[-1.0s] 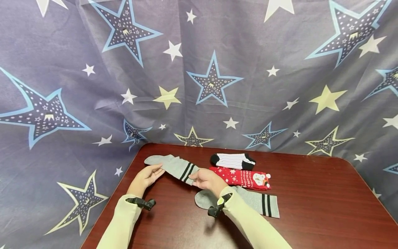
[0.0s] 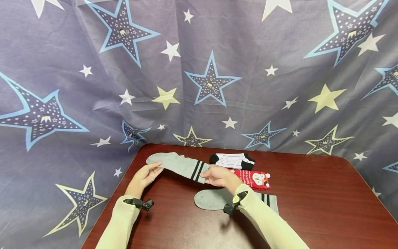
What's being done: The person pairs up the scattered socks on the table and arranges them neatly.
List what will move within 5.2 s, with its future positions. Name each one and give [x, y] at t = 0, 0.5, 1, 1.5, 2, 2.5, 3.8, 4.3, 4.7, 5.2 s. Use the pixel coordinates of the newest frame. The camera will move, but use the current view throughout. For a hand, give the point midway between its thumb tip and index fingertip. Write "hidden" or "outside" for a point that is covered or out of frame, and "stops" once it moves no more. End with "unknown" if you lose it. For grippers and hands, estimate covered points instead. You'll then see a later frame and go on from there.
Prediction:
gray sock with black stripes: [179, 165] [184, 165] [193, 166] [204, 167] [217, 169] [228, 171] [241, 183] [241, 187] [239, 191] [239, 193]
left hand: [155, 162] [159, 163] [167, 163] [175, 165] [185, 165] [192, 164] [200, 182] [201, 186] stops
right hand: [195, 171] [204, 171] [212, 167] [226, 166] [237, 167] [248, 168] [264, 181] [263, 186] [262, 190] [262, 192]

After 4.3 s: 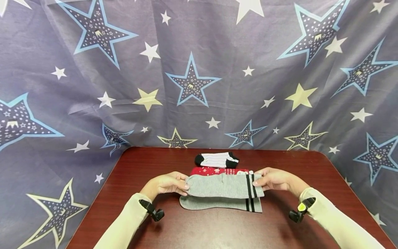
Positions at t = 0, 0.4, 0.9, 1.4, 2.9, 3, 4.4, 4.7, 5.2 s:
gray sock with black stripes: [225, 185] [223, 189] [223, 191] [224, 192] [224, 195] stops
right hand: [245, 183] [245, 187] [245, 189] stops

